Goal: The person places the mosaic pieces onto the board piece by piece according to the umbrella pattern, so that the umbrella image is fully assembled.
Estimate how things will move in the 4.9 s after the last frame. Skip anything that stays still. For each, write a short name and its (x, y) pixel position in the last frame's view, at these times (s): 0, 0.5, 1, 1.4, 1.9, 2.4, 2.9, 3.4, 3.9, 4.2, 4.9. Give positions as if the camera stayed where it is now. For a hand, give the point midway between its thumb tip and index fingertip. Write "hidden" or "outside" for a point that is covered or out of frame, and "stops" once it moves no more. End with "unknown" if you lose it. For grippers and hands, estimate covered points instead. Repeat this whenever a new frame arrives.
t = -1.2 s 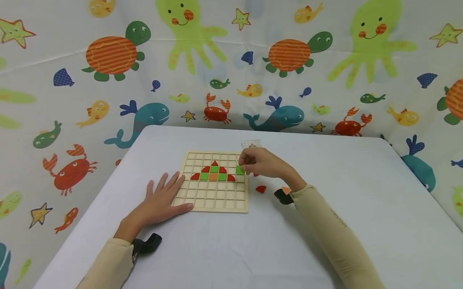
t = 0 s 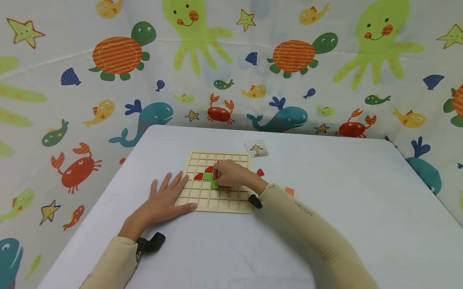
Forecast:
orange square mosaic tile: (289, 192) (289, 192) (289, 192) (289, 192) (289, 192) (289, 192) (288, 192) (288, 187) (289, 172) (280, 170) (240, 178)
right hand: (211, 182) (210, 184) (211, 176) (235, 172) (272, 172) (282, 187) (283, 193) (283, 187) (284, 171) (276, 169) (235, 177)

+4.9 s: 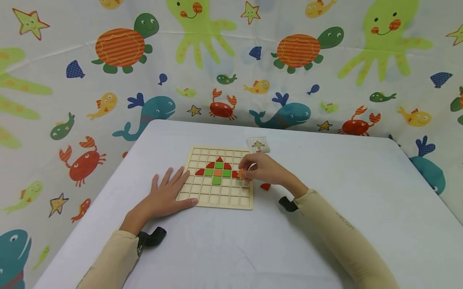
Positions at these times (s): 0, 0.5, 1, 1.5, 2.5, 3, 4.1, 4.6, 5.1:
orange square mosaic tile: (242, 174) (220, 186) (214, 189) stops
red quarter-circle mosaic tile: (262, 169) (262, 169) (262, 169) (262, 169) (262, 169) hidden (264, 169) (266, 165) (264, 159)
right hand: (236, 173) (215, 184) (208, 188) (208, 190) (222, 179) (242, 162) (260, 171) (261, 168) (258, 159)

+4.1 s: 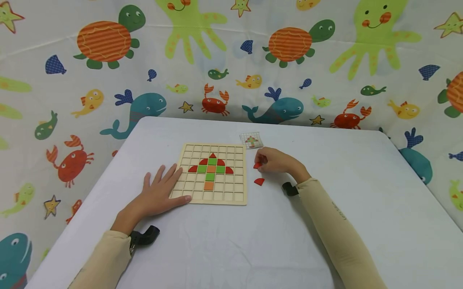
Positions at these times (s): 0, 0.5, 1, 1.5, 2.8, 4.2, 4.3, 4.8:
red quarter-circle mosaic tile: (258, 165) (260, 161) (257, 155) (249, 154) (218, 176) (207, 196) stops
right hand: (253, 167) (255, 164) (252, 155) (246, 154) (212, 173) (205, 193) stops

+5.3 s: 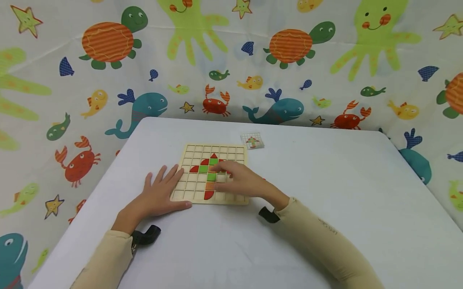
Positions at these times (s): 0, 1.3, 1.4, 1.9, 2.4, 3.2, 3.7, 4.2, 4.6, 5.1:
red quarter-circle mosaic tile: hidden (261, 184) (261, 183) (262, 182) (260, 174) (221, 180) (200, 192) (199, 197) stops
right hand: (208, 181) (259, 185) (259, 186) (259, 183) (259, 173) (216, 178) (195, 190) (191, 197) stops

